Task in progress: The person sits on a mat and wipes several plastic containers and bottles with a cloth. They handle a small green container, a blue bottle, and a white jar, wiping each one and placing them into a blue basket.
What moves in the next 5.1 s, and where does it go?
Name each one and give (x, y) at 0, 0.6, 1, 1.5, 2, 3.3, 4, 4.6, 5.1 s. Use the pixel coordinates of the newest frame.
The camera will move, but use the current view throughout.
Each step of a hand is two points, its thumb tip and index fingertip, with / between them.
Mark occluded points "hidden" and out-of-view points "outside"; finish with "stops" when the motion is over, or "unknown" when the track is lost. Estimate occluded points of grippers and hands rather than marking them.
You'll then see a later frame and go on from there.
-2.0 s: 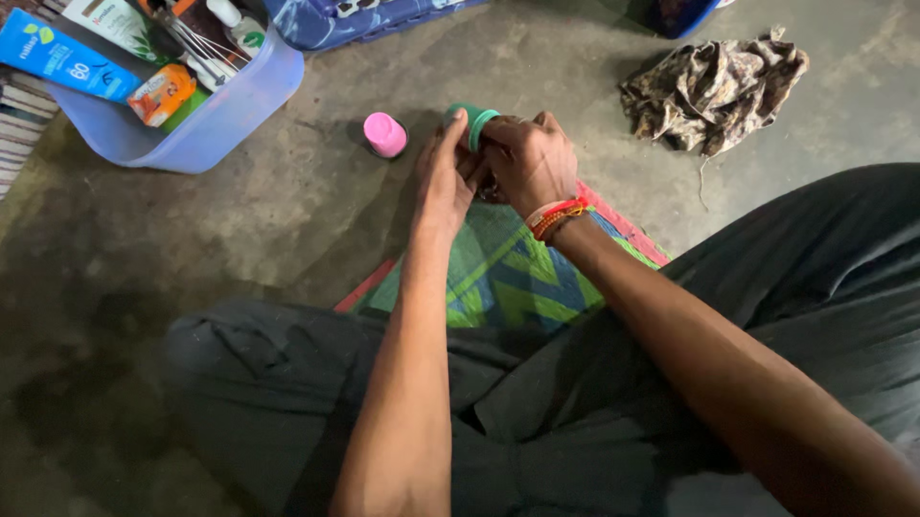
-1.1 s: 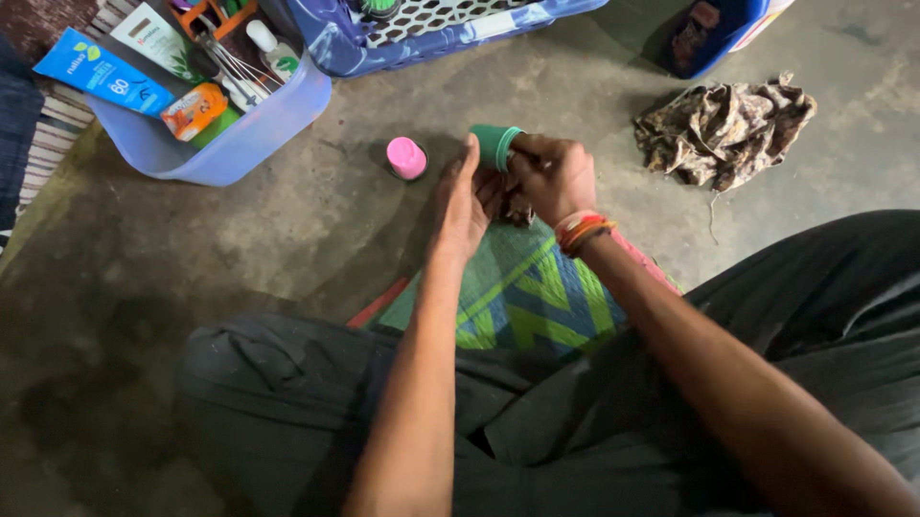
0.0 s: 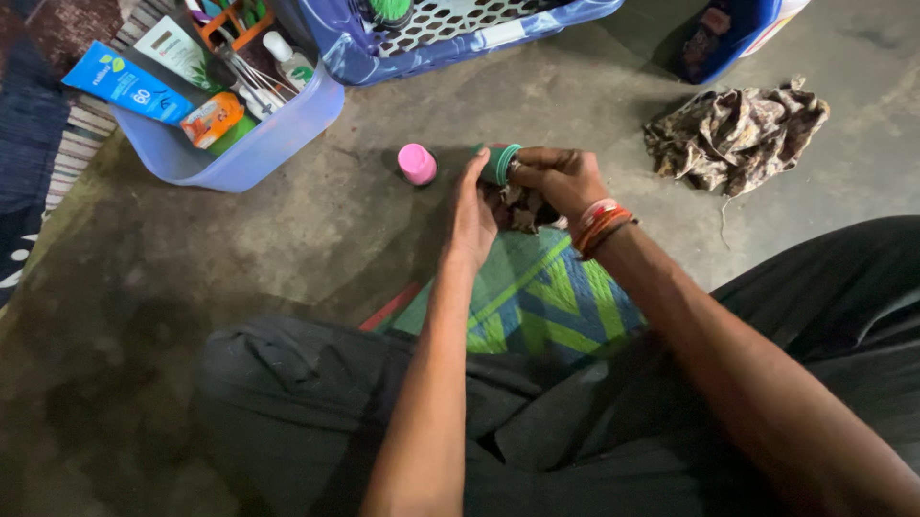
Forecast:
dark patterned cloth: (523, 210) (504, 214) (502, 213) (506, 209) (511, 212) (503, 207) stops
left hand: (480, 155)/(500, 152) (469, 150)/(492, 162) (461, 148)/(498, 168) (471, 148)/(493, 151) (475, 154)/(495, 160) (471, 143)/(498, 159) (471, 150)/(492, 161) stops
right hand: (513, 167)/(508, 157) (517, 196)/(497, 181) (511, 187)/(497, 170) (508, 178)/(504, 155) (509, 177)/(498, 164) (521, 185)/(507, 172) (516, 184)/(502, 166) (507, 185)/(499, 168) (505, 183)/(502, 163)

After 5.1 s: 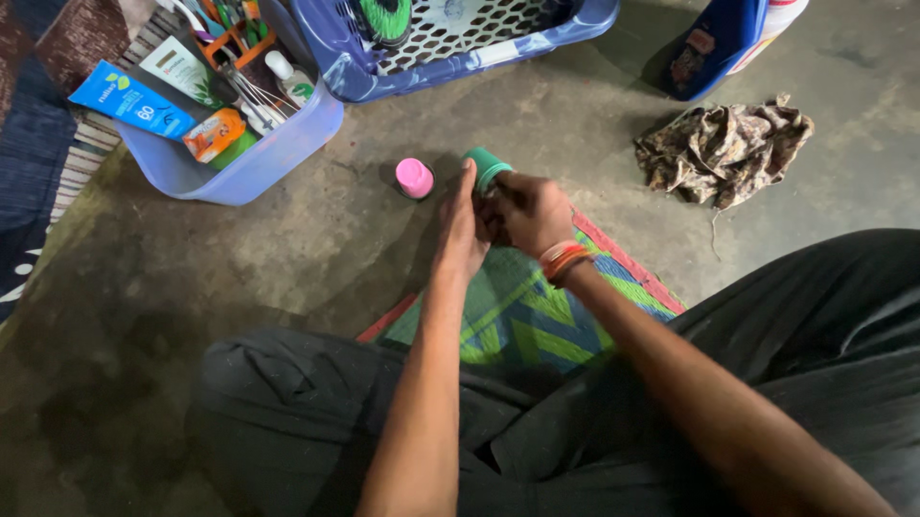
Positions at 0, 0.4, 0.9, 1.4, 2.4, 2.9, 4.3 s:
small green jar with pink label: (486, 168) (487, 173) (489, 176) (484, 152) (600, 110) (523, 160) (507, 170)
small pink cup: (414, 178) (414, 178) (414, 178) (414, 178) (414, 178) (414, 178) (405, 149)
dark patterned cloth: (496, 224) (490, 223) (491, 223) (577, 161) (608, 148) (583, 178) (563, 199)
left hand: (465, 166)/(489, 179) (467, 160)/(497, 172) (464, 160)/(497, 170) (455, 127)/(485, 137) (553, 104)/(557, 96) (516, 180)/(506, 138) (393, 154)/(405, 156)
right hand: (499, 195)/(496, 176) (501, 200)/(493, 197) (508, 203)/(499, 201) (595, 139)/(574, 97) (636, 91)/(616, 76) (603, 123)/(588, 116) (571, 157)/(570, 160)

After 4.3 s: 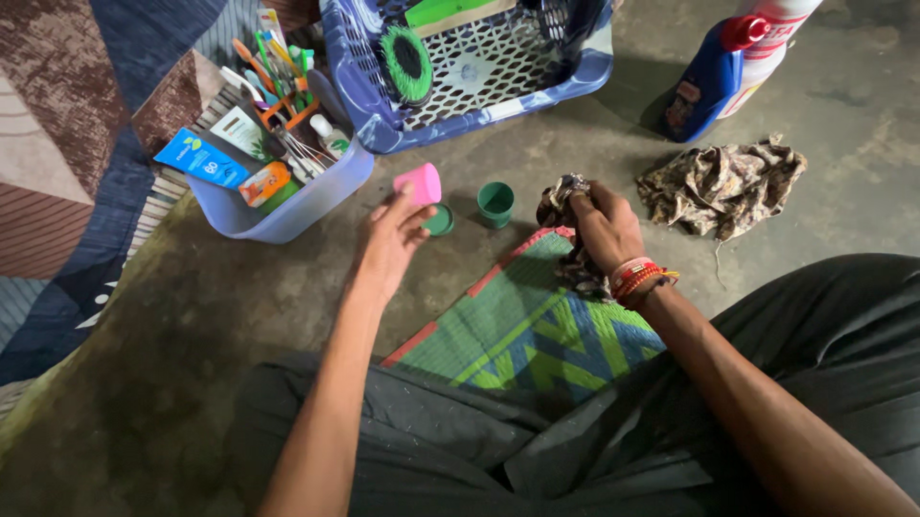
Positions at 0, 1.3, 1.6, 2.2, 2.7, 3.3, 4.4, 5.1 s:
small pink cup: (418, 185) (482, 176) (496, 181) (502, 190) (496, 186) (489, 202) stops
round green lid: (438, 220) hidden hidden hidden hidden hidden hidden (519, 159)
dark patterned cloth: (571, 230) (521, 191) (529, 186) (551, 194) (581, 188) (571, 194) (531, 206) (533, 196)
left hand: (405, 191)/(419, 191) (490, 194)/(486, 169) (507, 204)/(501, 170) (511, 201)/(497, 167) (502, 209)/(495, 167) (492, 224)/(489, 180) (519, 218)/(510, 162) (505, 159)/(506, 195)
right hand: (576, 190)/(576, 192) (553, 207)/(524, 168) (560, 189)/(545, 142) (565, 186)/(543, 141) (588, 177)/(589, 145) (579, 174)/(582, 149) (537, 204)/(534, 166) (553, 208)/(542, 171)

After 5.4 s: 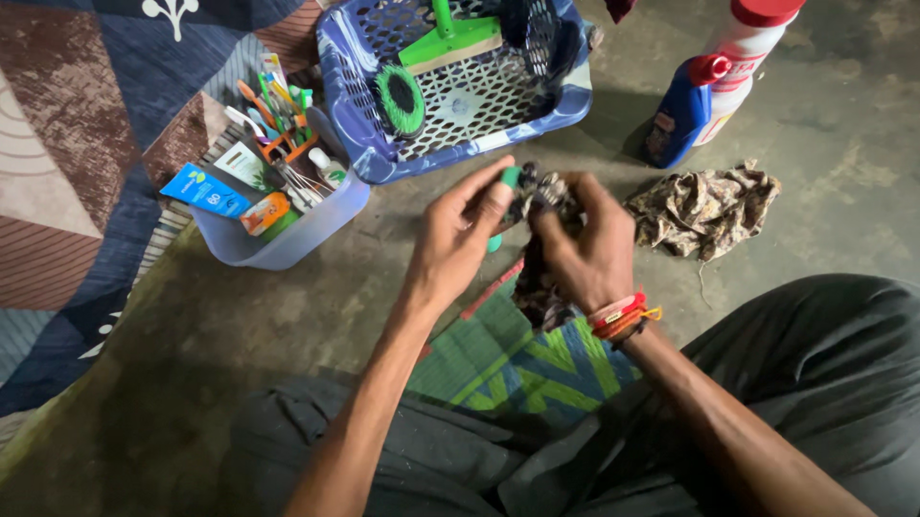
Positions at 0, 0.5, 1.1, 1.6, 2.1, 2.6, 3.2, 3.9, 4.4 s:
round green lid: (509, 178) (512, 187) (515, 175) (498, 168) (514, 156) (547, 173) (543, 179) (508, 165) (501, 173)
dark patterned cloth: (543, 237) (538, 240) (550, 230) (536, 233) (539, 230) (556, 205) (561, 199) (545, 252) (540, 199)
left hand: (506, 194)/(510, 166) (513, 205)/(503, 148) (518, 197)/(499, 147) (522, 192)/(478, 123) (524, 176)/(497, 125) (549, 196)/(529, 135) (545, 207)/(532, 121) (528, 183)/(501, 140) (518, 206)/(495, 155)
right hand: (544, 214)/(551, 186) (541, 214)/(528, 162) (569, 189)/(570, 132) (542, 210)/(538, 165) (538, 203)/(545, 167) (562, 189)/(562, 144) (560, 187)/(548, 137) (545, 197)/(532, 210) (537, 213)/(525, 168)

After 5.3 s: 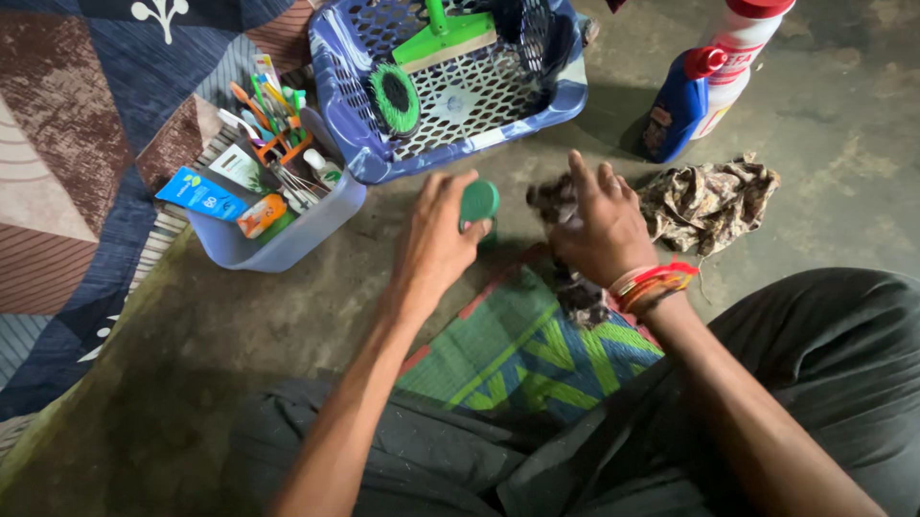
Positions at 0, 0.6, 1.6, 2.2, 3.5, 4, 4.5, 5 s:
small green jar with pink label: (487, 234) (487, 234) (526, 190) (537, 205) (511, 208) (518, 209) (513, 213) (490, 229)
round green lid: (479, 201) (484, 220) (502, 173) (516, 189) (484, 194) (491, 198) (488, 202) (463, 217)
dark patterned cloth: (563, 237) (574, 230) (600, 252) stops
left hand: (484, 223)/(472, 171) (495, 233)/(472, 204) (506, 178)/(477, 141) (520, 194)/(500, 157) (504, 193)/(479, 174) (499, 195)/(486, 175) (492, 198)/(483, 178) (479, 227)/(473, 185)
right hand: (558, 228)/(577, 146) (519, 262)/(525, 220) (524, 204)/(530, 179) (571, 173)/(537, 221) (541, 192)/(517, 183) (556, 184)/(507, 210) (542, 182)/(514, 212) (518, 206)/(504, 224)

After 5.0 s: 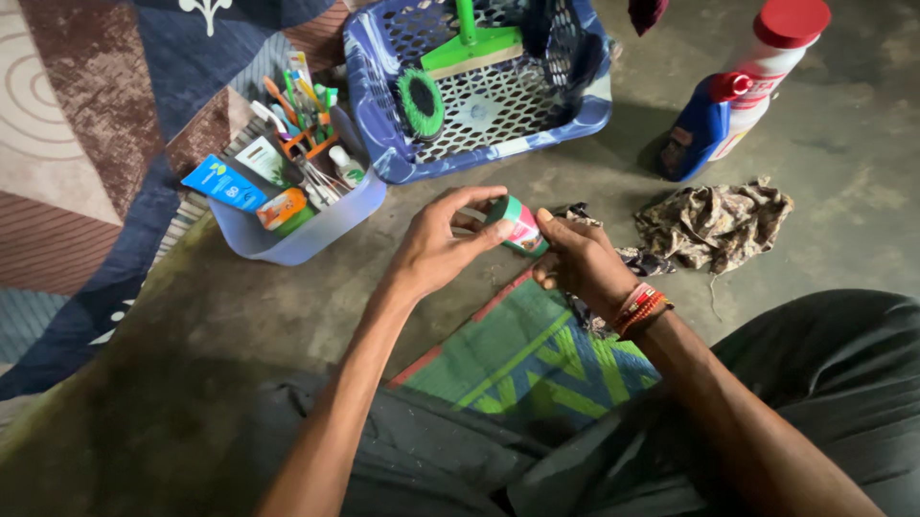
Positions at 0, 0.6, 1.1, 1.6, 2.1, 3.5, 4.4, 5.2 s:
small green jar with pink label: (523, 231) (338, 210) (298, 227) (313, 244) hidden (273, 250) stops
round green lid: (502, 217) (321, 188) (292, 224) (309, 241) hidden (270, 246) stops
dark patterned cloth: (615, 270) (615, 270) (615, 270) (615, 270) (615, 270) (615, 270) (525, 225) (549, 225)
blue bottle with red cap: (699, 129) (699, 129) (699, 129) (699, 129) (699, 129) (702, 127) (500, 244) (508, 239)
left hand: (510, 230)/(505, 192) (304, 208)/(263, 188) (269, 240)/(232, 227) (255, 246)/(252, 252) (263, 245)/(267, 242) (711, 85)/(703, 83) (464, 237)/(464, 253) (485, 265)/(471, 242)
right hand: (546, 214)/(530, 231) (319, 182)/(325, 193) (267, 204)/(288, 217) (292, 231)/(284, 210) (297, 198)/(311, 218) (725, 100)/(758, 90) (521, 239)/(515, 216) (547, 216)/(536, 203)

